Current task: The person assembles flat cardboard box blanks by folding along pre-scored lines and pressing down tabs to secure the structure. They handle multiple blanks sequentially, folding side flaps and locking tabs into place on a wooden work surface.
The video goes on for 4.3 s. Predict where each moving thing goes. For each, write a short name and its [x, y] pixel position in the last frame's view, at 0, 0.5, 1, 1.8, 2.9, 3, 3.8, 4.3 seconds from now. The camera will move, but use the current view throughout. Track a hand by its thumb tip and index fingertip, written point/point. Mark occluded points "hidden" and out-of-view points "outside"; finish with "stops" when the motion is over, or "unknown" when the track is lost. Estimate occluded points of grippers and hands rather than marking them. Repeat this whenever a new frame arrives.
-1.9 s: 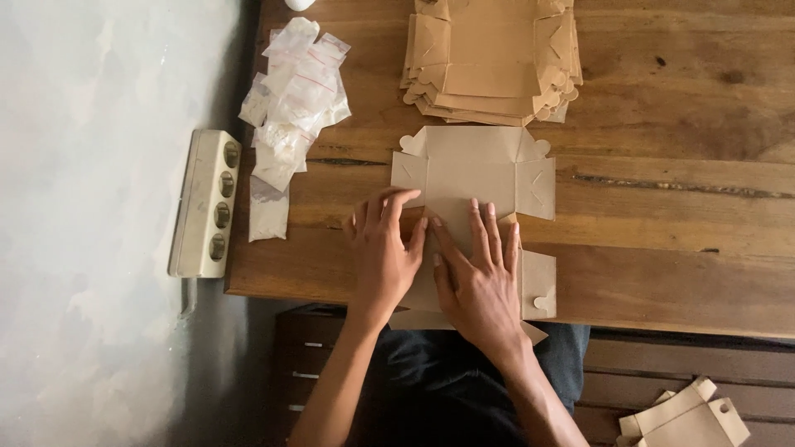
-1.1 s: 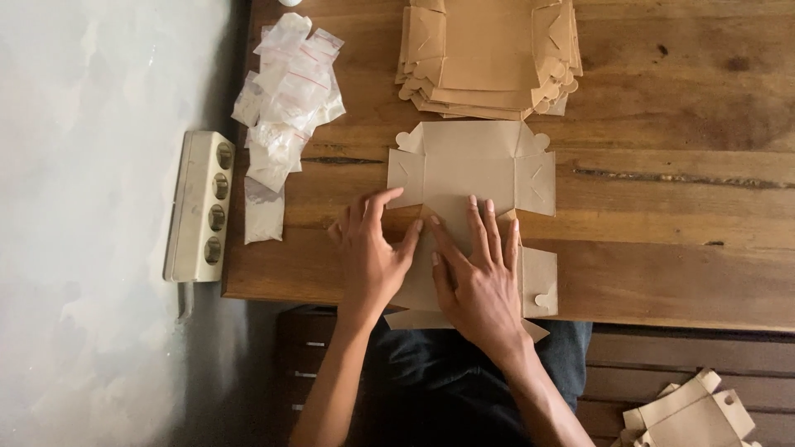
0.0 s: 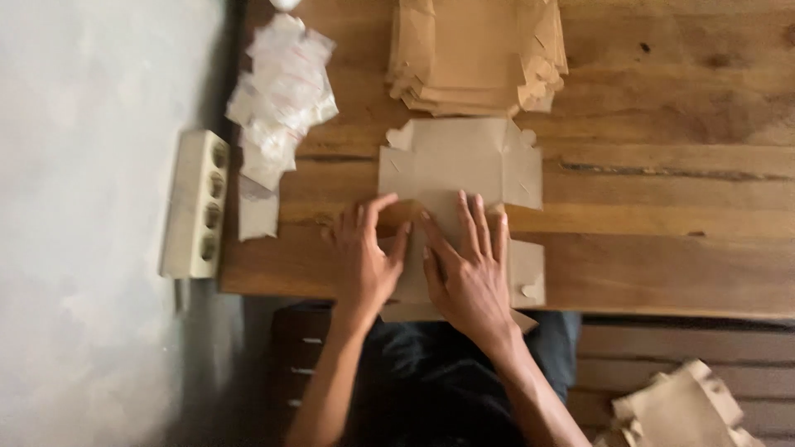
flat brown cardboard box blank: [458, 220] [458, 219] [458, 219] [458, 218] [457, 217] [456, 217] [456, 218] [476, 247]
left hand: [411, 225]/[396, 198] [415, 196]/[402, 166] [415, 208]/[406, 179] [409, 209]/[402, 184] [404, 232]/[396, 203] [404, 229]/[397, 200] [397, 216]/[414, 205] [396, 231]/[406, 218]
right hand: [428, 252]/[422, 220] [426, 252]/[420, 217] [428, 251]/[420, 217] [427, 249]/[421, 209] [425, 250]/[421, 211] [425, 249]/[421, 211] [511, 221]/[485, 205] [562, 236]/[549, 220]

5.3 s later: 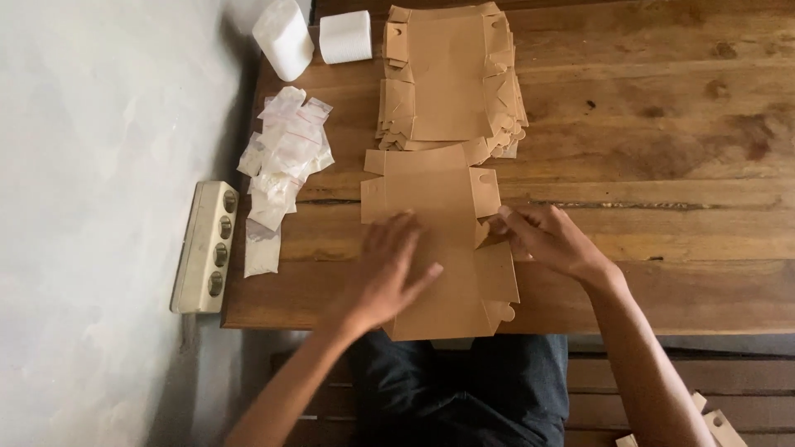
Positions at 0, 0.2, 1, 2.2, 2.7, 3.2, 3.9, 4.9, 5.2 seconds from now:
left hand: [440, 267]/[427, 226] [467, 284]/[458, 219] [465, 229]/[458, 207] [461, 235]/[466, 202] [455, 241]/[468, 200] stops
right hand: [499, 207]/[494, 235] [489, 220]/[485, 226] [473, 225]/[442, 137] [467, 242]/[453, 142] [463, 253]/[441, 145] [468, 246]/[453, 139] [464, 247]/[450, 139] [474, 228]/[468, 122] [471, 243]/[454, 141]

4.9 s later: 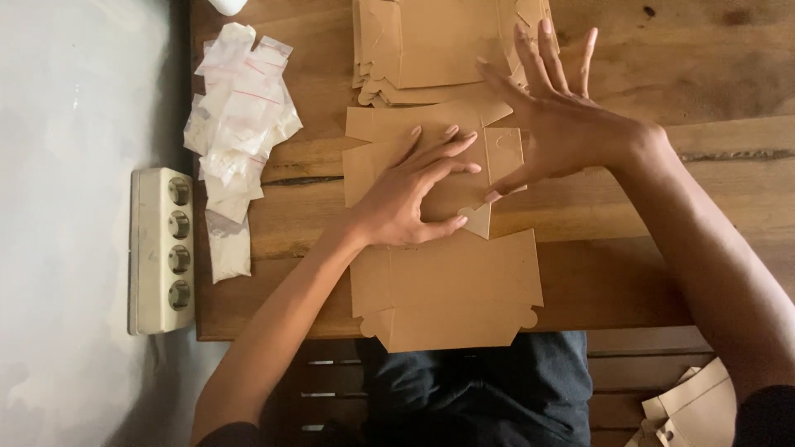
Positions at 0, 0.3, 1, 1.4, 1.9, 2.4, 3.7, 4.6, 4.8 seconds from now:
left hand: [465, 219]/[477, 172] [465, 221]/[478, 173] [467, 220]/[478, 174] [466, 220]/[477, 176] [465, 223]/[478, 174] [415, 183]/[413, 126] [380, 259]/[381, 230] [381, 232]/[369, 191] [387, 243]/[369, 192]
right hand: [489, 208]/[476, 58] [484, 228]/[457, 88] [491, 213]/[474, 64] [487, 214]/[459, 84] [472, 248]/[431, 115] [471, 210]/[439, 111] [415, 216]/[400, 205] [409, 230]/[400, 219] [411, 231]/[397, 220]

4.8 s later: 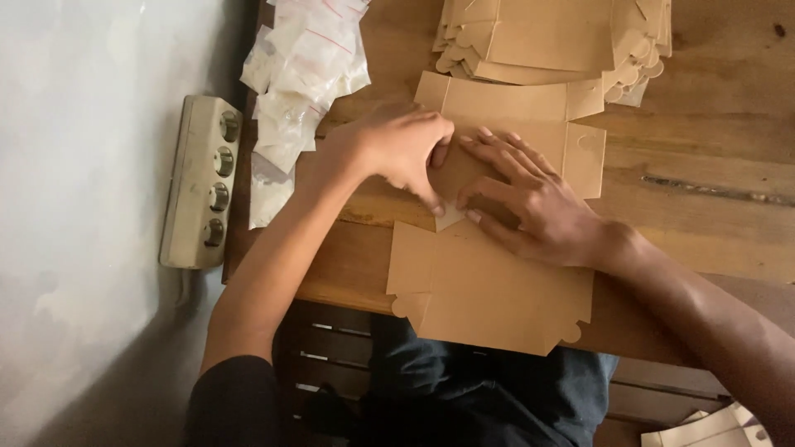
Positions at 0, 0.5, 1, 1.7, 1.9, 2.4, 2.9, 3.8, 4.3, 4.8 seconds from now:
left hand: [439, 223]/[430, 166] [437, 215]/[435, 163] [437, 194]/[434, 159] [443, 234]/[438, 150] [438, 215]/[435, 160] [441, 221]/[436, 158] [438, 237]/[441, 150] [435, 207]/[437, 159] [439, 237]/[440, 152] [431, 196]/[441, 152]

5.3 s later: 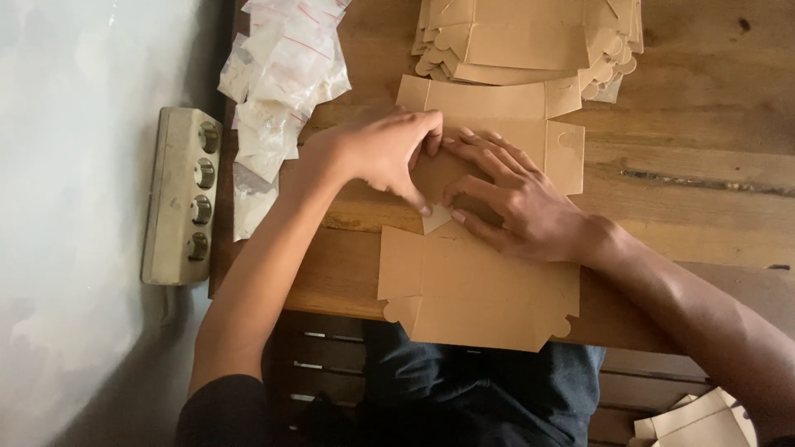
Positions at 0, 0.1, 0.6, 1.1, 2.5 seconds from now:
flat brown cardboard box blank: [481, 216] [480, 216] [480, 215] [470, 230] [516, 249]
left hand: [428, 223]/[425, 154] [427, 233]/[427, 150] [427, 229]/[426, 151] [410, 216]/[405, 171] [428, 324]/[463, 318]
right hand: [454, 216]/[446, 197] [455, 214]/[445, 199] [454, 214]/[444, 199] [503, 182]/[491, 197] [611, 190]/[560, 191]

